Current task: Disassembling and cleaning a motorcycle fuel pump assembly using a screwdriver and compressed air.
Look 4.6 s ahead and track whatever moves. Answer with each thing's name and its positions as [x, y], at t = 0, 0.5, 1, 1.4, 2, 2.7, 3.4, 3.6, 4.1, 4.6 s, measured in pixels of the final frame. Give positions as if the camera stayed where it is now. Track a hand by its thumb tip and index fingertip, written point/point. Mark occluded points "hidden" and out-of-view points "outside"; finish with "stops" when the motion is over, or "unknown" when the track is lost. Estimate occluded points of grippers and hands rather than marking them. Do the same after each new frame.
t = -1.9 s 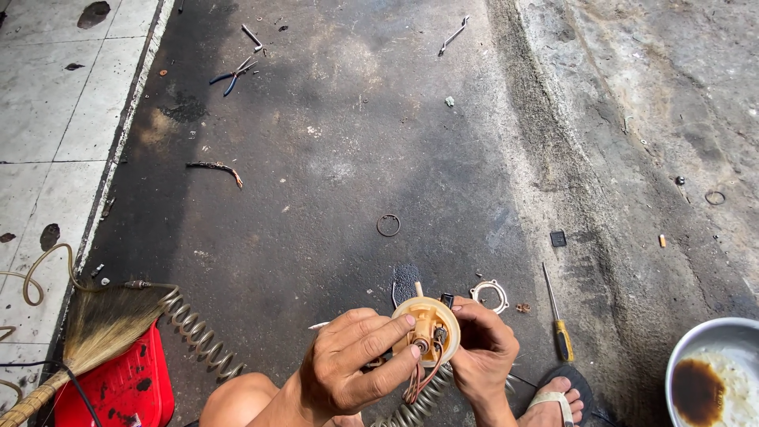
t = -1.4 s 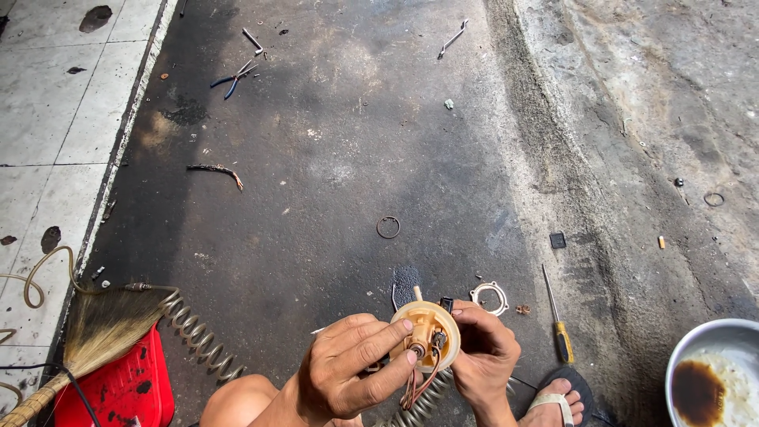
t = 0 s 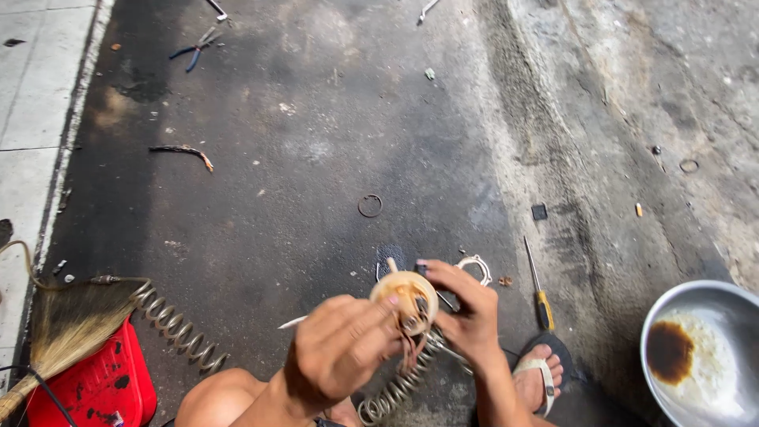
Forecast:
beige plastic fuel pump assembly: [403, 308] [375, 280] [340, 283] [343, 299] [345, 302] [339, 311] stops
small brown plastic retainer cap: [504, 281] [504, 281] [523, 275] [413, 303] [392, 323] [366, 300] [306, 253] [303, 250] [295, 250] [294, 250]
green air blow gun: hidden [410, 313] [410, 313] [410, 313] [410, 313] [404, 324] [403, 333] [393, 314] [383, 300] [381, 296]
left hand: [401, 337]/[390, 327] [367, 294]/[352, 265] [336, 286]/[339, 264] [341, 307]/[342, 287] [343, 322]/[337, 297] [395, 365]/[397, 344] [337, 287]/[339, 272] [334, 277]/[335, 262] stops
right hand: [423, 304]/[429, 272] [517, 307]/[523, 292] [523, 300]/[531, 291] [418, 343]/[424, 332] [416, 365]/[421, 356] [393, 358]/[400, 343] [394, 346]/[406, 331] [383, 327]/[399, 323] [374, 313]/[400, 322] [372, 311]/[397, 320]

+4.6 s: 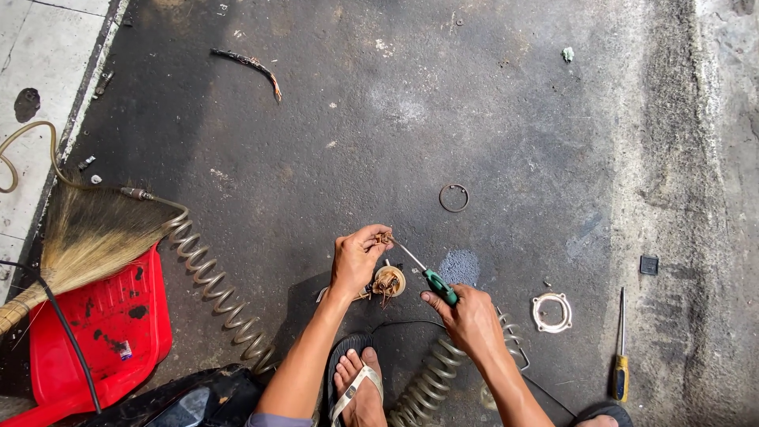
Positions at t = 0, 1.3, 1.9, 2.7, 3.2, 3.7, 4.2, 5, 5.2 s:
small brown plastic retainer cap: [382, 237] [380, 246] [373, 264] [377, 306] [378, 298] [384, 299] [382, 285] [391, 296] [393, 298]
green air blow gun: [439, 286] [436, 289] [445, 406] [427, 408] stops
left hand: [384, 246]/[388, 230] [379, 251]/[383, 236] [377, 273]/[372, 257] [376, 316]/[375, 303] [375, 305]/[374, 293] [382, 306]/[380, 294] [383, 289]/[382, 299] [387, 313]/[385, 292] [389, 313]/[388, 293]
right hand: [424, 298]/[448, 313] [424, 301]/[452, 322] [448, 426]/[466, 398] [383, 314]/[380, 297] [392, 310]/[391, 304] [394, 309]/[394, 300] [384, 294]/[380, 279] [394, 308]/[385, 300] [393, 307]/[385, 300]

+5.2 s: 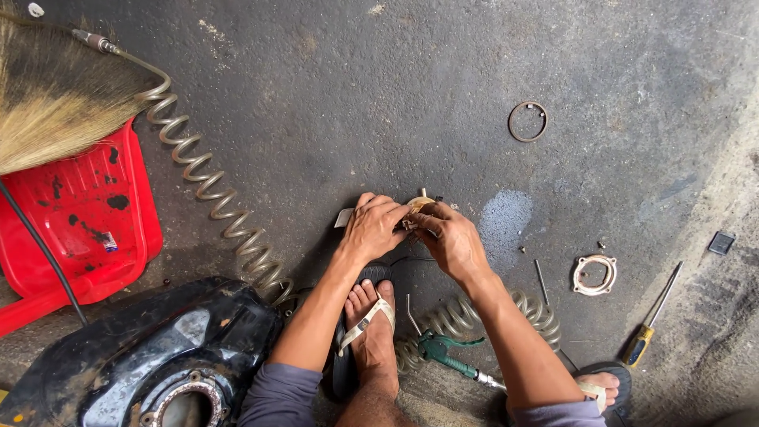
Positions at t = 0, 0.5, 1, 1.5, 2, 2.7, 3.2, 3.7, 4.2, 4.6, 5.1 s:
beige plastic fuel pump assembly: [415, 213] [419, 218] [418, 219] [443, 227] [469, 286] [477, 312] [478, 314] [478, 315] [450, 289] [455, 317] [468, 343]
small brown plastic retainer cap: [417, 222] [420, 228] [421, 227] [452, 244] [471, 324] [484, 353] [484, 356] [485, 355] [440, 265] [451, 288] [460, 312]
left hand: [405, 232]/[408, 210] [407, 232]/[413, 215] [411, 236]/[418, 218] [435, 247]/[446, 228] [460, 298]/[477, 297] [460, 318]/[476, 325] [460, 323]/[474, 329] [457, 321]/[472, 325] [448, 302]/[446, 277] [453, 325]/[458, 304] [459, 344]/[441, 336]
right hand: [416, 232]/[409, 223] [426, 236]/[424, 221] [426, 236]/[425, 219] [455, 253]/[456, 234] [469, 334]/[486, 291] [478, 366]/[498, 335] [480, 368]/[494, 338] [484, 369]/[498, 327] [487, 322]/[494, 270] [499, 398]/[484, 278] [466, 364]/[468, 312]

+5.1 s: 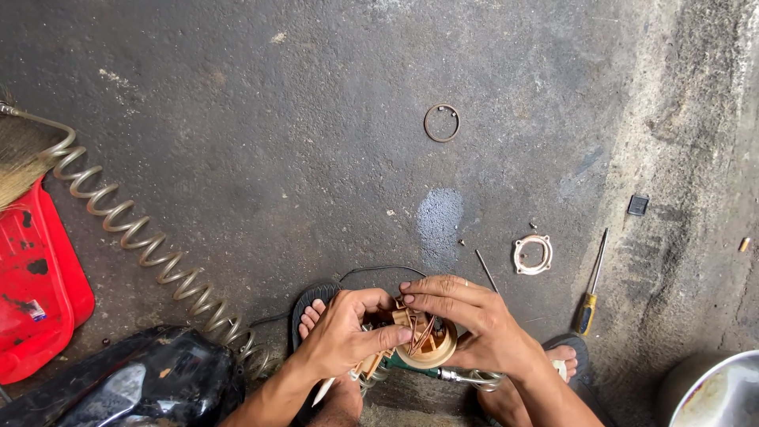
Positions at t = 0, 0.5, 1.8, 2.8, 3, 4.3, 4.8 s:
beige plastic fuel pump assembly: [416, 333] [417, 323] [392, 272] [388, 284] [387, 286] [356, 263] [351, 264]
small brown plastic retainer cap: [404, 305] [406, 300] [401, 295] [368, 278] [367, 272] [334, 245] [329, 246]
left hand: [407, 336]/[392, 332] [409, 332]/[395, 320] [389, 293]/[382, 275] [377, 304]/[374, 269] [375, 302]/[376, 269] [342, 263]/[347, 250] [335, 261]/[347, 257]
right hand: [419, 354]/[408, 303] [411, 360]/[410, 279] [423, 296]/[423, 253] [428, 299]/[427, 261] [423, 305]/[423, 254] [367, 337]/[378, 272] [367, 336]/[375, 278]

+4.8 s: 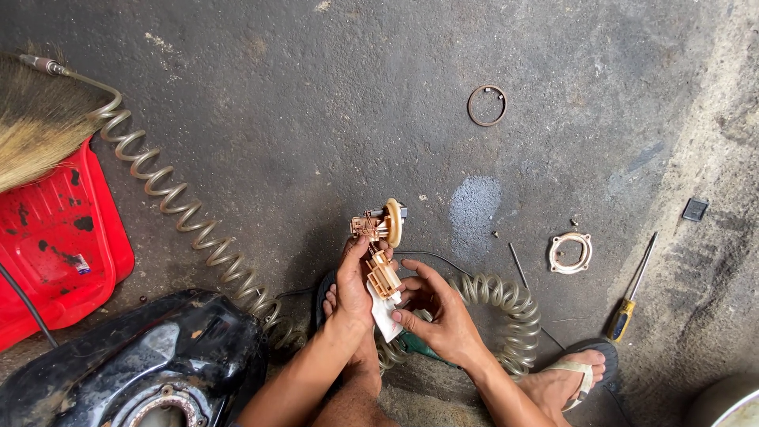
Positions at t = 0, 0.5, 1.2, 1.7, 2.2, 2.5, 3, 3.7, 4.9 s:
left hand: [363, 243]/[376, 239] [369, 247]/[369, 235] [370, 252]/[370, 236] [379, 248]/[375, 229] [368, 246]/[377, 222] [371, 250]/[377, 221] [376, 263]/[383, 226] [380, 261]/[379, 230] [371, 238]/[367, 222]
right hand: [392, 321]/[403, 264] [389, 314]/[399, 269] [395, 307]/[403, 270] [404, 301]/[409, 269] [399, 309]/[406, 270] [401, 312]/[413, 273] [409, 321]/[434, 278] [410, 318]/[437, 273] [420, 296]/[433, 256]

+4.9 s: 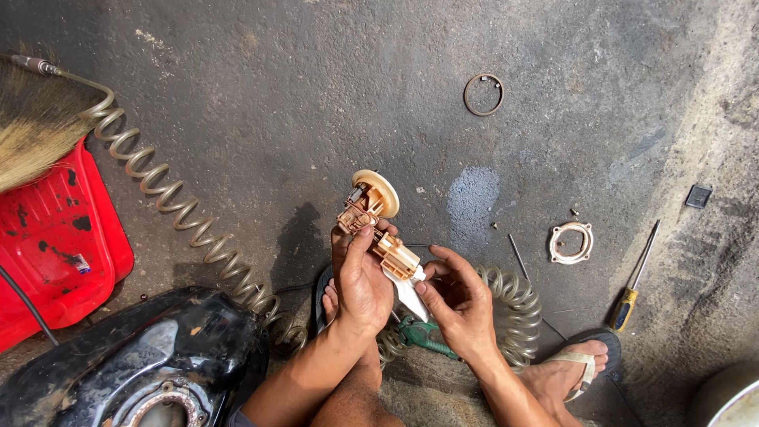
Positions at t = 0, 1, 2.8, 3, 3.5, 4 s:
beige plastic fuel pump assembly: [377, 228] [369, 225] [441, 187] [548, 224] hidden hidden
small brown plastic retainer cap: [349, 221] [342, 216] [396, 154] [475, 165] hidden hidden
left hand: [368, 234]/[363, 218] [359, 226]/[354, 214] [416, 165]/[426, 141] [494, 200]/[503, 153] unknown
right hand: [419, 290]/[431, 250] [410, 299]/[413, 280] [507, 286]/[501, 279] [573, 347]/[590, 354] outside outside

